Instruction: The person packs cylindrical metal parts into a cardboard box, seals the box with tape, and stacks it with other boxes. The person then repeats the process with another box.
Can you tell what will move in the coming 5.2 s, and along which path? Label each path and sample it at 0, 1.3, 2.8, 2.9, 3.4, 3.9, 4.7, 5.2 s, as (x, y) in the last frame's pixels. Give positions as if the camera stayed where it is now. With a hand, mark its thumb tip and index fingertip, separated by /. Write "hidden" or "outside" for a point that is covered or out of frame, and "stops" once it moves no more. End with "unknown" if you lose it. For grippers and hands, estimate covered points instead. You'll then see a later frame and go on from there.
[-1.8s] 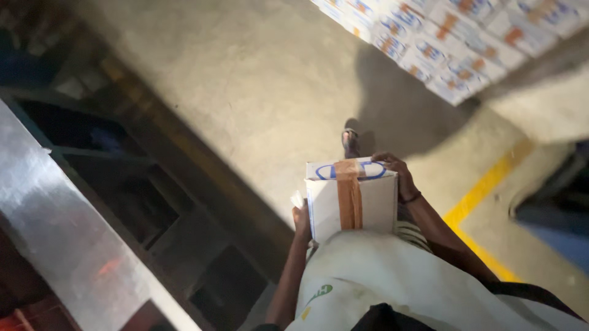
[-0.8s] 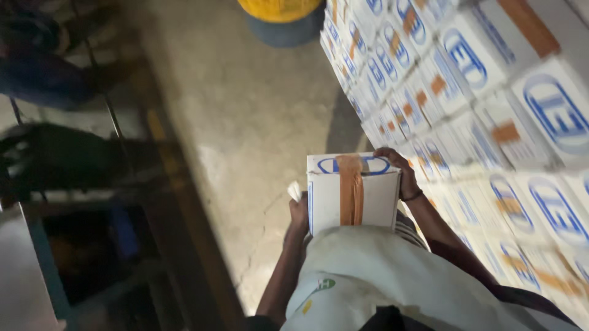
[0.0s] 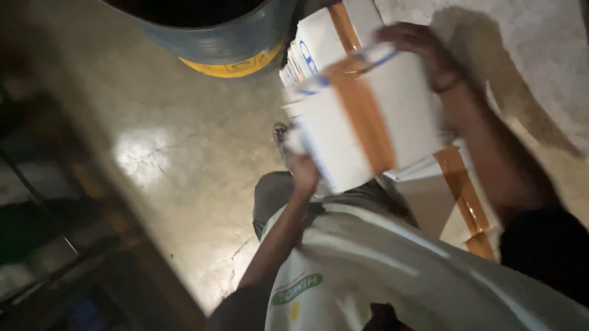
bundle of plastic bags: (294, 143) outside outside outside outside outside outside outside
left hand: (319, 153)/(322, 154) outside outside outside outside outside outside outside
right hand: (394, 42)/(376, 34) (266, 279)/(268, 273) outside outside outside outside outside outside

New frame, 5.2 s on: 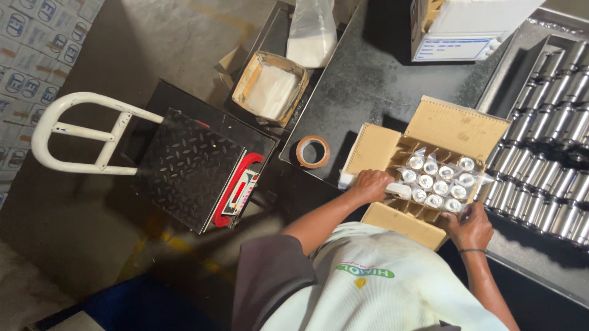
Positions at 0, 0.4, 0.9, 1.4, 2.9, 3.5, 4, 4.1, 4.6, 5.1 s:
bundle of plastic bags: (375, 185) (374, 195) (393, 218) (385, 211) (354, 203) (397, 210) (434, 208) (430, 213) (426, 196) (427, 212)
open cardboard box with dividers: (433, 179) (435, 177) (433, 178) (432, 177) (421, 183) (425, 178) stops
metal cylinder: hidden hidden hidden hidden hidden hidden hidden hidden (504, 208) (448, 216)
small clear plastic bag: hidden hidden hidden hidden hidden hidden (451, 224) (459, 230) (450, 207) (445, 214)
left hand: (384, 192)/(391, 186) (392, 200)/(390, 192) (407, 229)/(406, 218) (401, 216)/(402, 205) (370, 190)/(372, 181) (403, 197)/(413, 194) (442, 218)/(441, 208) (447, 224)/(444, 219) (442, 203)/(431, 192) (435, 220)/(440, 216)
right hand: (442, 213)/(466, 216) (422, 222)/(433, 214) (409, 231)/(411, 215) (407, 225)/(412, 218) (390, 233)/(397, 215) (414, 214)/(423, 210) (448, 233)/(453, 212) (465, 241)/(473, 213) (514, 220)/(503, 227) (452, 214)/(454, 206)

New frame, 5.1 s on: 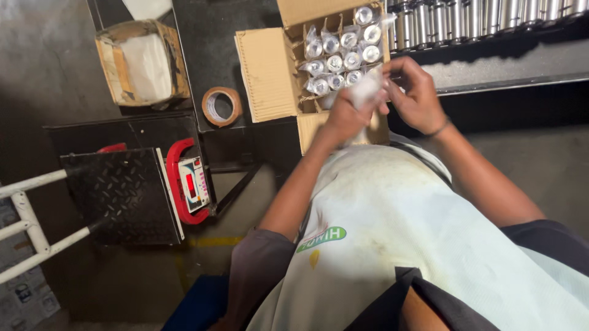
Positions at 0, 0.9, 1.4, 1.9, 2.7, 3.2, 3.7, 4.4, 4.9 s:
bundle of plastic bags: (363, 92) (341, 108) (352, 97) (371, 61) (375, 86) (350, 74) (366, 87) (303, 130) (356, 86)
metal cylinder: (379, 85) hidden hidden (321, 107) stops
metal cylinder: hidden hidden hidden hidden hidden (454, 32) (388, 84) (337, 104) hidden
small clear plastic bag: (375, 85) hidden hidden (321, 107) stops
small clear plastic bag: hidden hidden (365, 62) (402, 79) (400, 111) (373, 69) (382, 86) (337, 104) hidden
left hand: (373, 95)/(377, 88) (333, 89)/(342, 77) (375, 73)/(377, 67) (382, 72)/(376, 75) (405, 83)/(402, 81) (367, 70)/(359, 65) (374, 87)/(377, 86) (311, 116)/(315, 110) (354, 70)/(359, 60)
right hand: (382, 81)/(382, 70) (353, 83)/(358, 81) (413, 65)/(409, 74) (425, 63)/(429, 65) (417, 81)/(412, 78) (468, 42)/(460, 53) (388, 87)/(382, 67) (346, 118)/(353, 92) (379, 82)/(384, 76)

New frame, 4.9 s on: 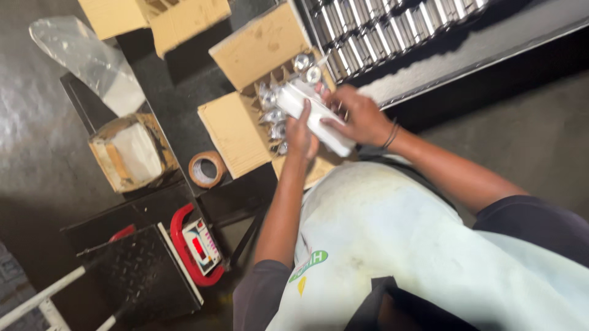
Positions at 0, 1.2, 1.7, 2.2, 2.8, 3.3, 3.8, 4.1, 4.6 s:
bundle of plastic bags: (316, 118) (306, 116) (316, 134) (278, 170) (270, 188) (270, 186) (292, 157) (300, 118) (298, 120)
metal cylinder: hidden (432, 6) (327, 103) (295, 145) (276, 147) (279, 149) (277, 142) (275, 136) (275, 136)
small clear plastic bag: hidden (326, 115) (289, 91) (306, 150) (274, 153) (278, 149) (273, 134) stops
small clear plastic bag: hidden hidden hidden hidden hidden hidden hidden (323, 126) (320, 107)
left hand: (310, 104)/(313, 94) (319, 109)/(311, 113) (314, 130)/(313, 118) (277, 148)/(280, 151) (257, 166)/(261, 174) (263, 167)/(264, 168) (276, 145)/(275, 134) (317, 119)/(310, 115) (311, 115)/(306, 117)
right hand: (331, 110)/(335, 103) (428, 17)/(447, 10) (343, 88)/(339, 110) (315, 135)/(305, 136) (281, 144)/(275, 135) (289, 159)/(275, 146) (288, 134)/(288, 128) (324, 130)/(314, 106) unknown

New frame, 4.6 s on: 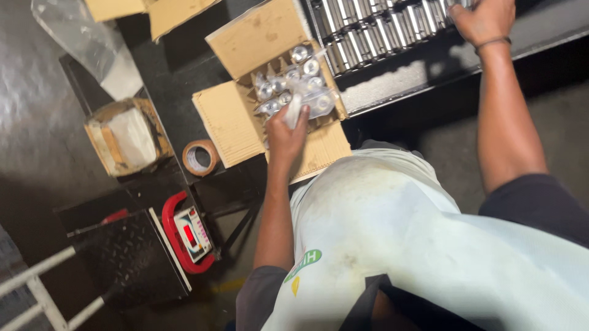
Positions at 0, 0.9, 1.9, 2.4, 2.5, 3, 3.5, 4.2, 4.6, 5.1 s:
bundle of plastic bags: (294, 112) (264, 149) (264, 161) (305, 109) (304, 109) (288, 109) (267, 148) (288, 137) (311, 96) (285, 106)
metal cylinder: hidden (282, 122) (264, 114) stops
metal cylinder: hidden hidden hidden hidden hidden (378, 56) (278, 118) hidden hidden (305, 129)
small clear plastic bag: (316, 99) (288, 129) (264, 114) stops
small clear plastic bag: hidden hidden hidden (323, 123) (329, 110) (311, 97) (279, 123) hidden hidden (305, 129)
small clear plastic bag: hidden hidden hidden hidden hidden hidden hidden hidden (331, 120) (290, 90)
left hand: (307, 107)/(302, 109) (268, 131)/(272, 131) (263, 144)/(263, 134) (319, 108)/(314, 109) (318, 111)/(313, 110) (301, 104)/(295, 106) (250, 124)/(258, 126) (275, 126)/(277, 113) (331, 94)/(316, 94) (295, 98)/(291, 99)

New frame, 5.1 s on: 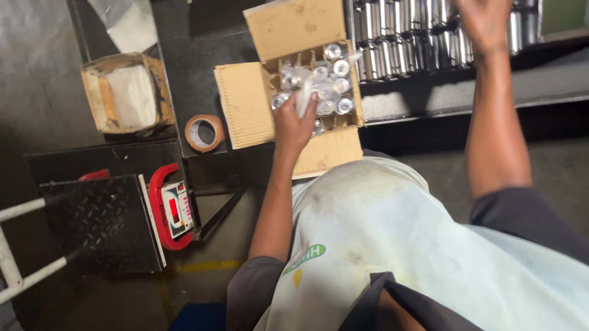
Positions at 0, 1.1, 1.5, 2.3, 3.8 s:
bundle of plastic bags: (303, 99) (271, 153) (289, 132) (300, 104) (286, 118)
small clear plastic bag: (315, 85) (282, 85) stops
small clear plastic bag: hidden hidden (316, 106) (329, 94) (318, 106)
left hand: (315, 94)/(310, 94) (273, 134)/(276, 127) (294, 110)/(296, 107) (315, 99)/(308, 106) (300, 110)/(296, 111)

